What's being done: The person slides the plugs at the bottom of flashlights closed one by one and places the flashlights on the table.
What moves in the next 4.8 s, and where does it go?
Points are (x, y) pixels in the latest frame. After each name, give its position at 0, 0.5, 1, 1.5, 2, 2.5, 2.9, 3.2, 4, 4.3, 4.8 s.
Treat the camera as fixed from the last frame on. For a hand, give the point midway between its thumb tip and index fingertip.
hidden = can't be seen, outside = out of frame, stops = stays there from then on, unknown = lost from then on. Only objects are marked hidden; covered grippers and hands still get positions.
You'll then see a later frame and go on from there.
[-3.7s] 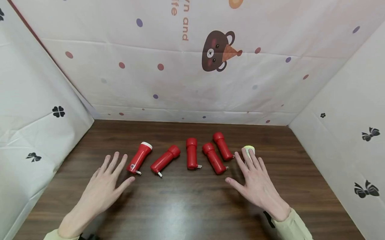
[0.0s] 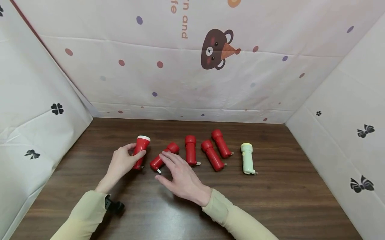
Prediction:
red flashlight with white rim: (140, 152) (144, 151) (148, 150) (152, 148) (157, 148) stops
left hand: (140, 150) (144, 147) (148, 146) (153, 143) (156, 143) (156, 145) stops

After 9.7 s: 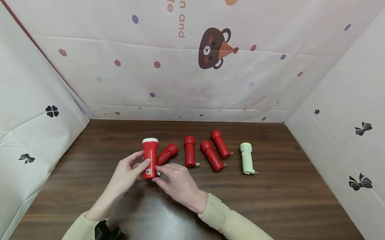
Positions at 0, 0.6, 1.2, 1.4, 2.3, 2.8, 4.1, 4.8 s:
red flashlight with white rim: (150, 158) (139, 166) (135, 170) (133, 171) stops
left hand: (148, 157) (137, 166) (132, 170) (131, 170) (131, 171) (130, 170) (138, 159) (153, 157)
right hand: (153, 176) (142, 183) (139, 191) (138, 191) (140, 192) (138, 191) (148, 182) (163, 175)

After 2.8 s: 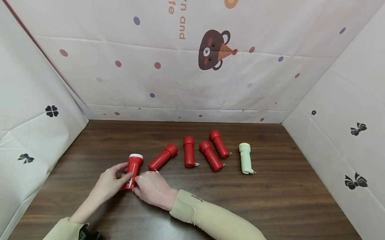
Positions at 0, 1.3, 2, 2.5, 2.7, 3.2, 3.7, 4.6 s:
all-red flashlight: (163, 157) (163, 157) (163, 157) (163, 157) (163, 157) (163, 157) (164, 157) (164, 149)
left hand: (129, 170) (138, 159) (153, 157) (160, 153) (162, 151) (165, 152) (165, 157) (164, 147)
right hand: (138, 191) (148, 182) (163, 175) (168, 170) (169, 168) (169, 167) (169, 166) (167, 162)

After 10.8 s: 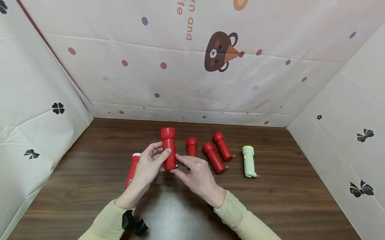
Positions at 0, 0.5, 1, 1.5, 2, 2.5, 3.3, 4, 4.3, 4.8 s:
all-red flashlight: (169, 149) (169, 149) (169, 150) (168, 150) (168, 149) (166, 151) (160, 157) (157, 165) (156, 167) (155, 168)
left hand: (168, 148) (167, 148) (167, 149) (167, 149) (167, 149) (165, 149) (159, 158) (156, 166) (154, 168) (154, 170)
right hand: (173, 165) (172, 165) (172, 166) (171, 166) (170, 165) (167, 166) (161, 173) (160, 184) stops

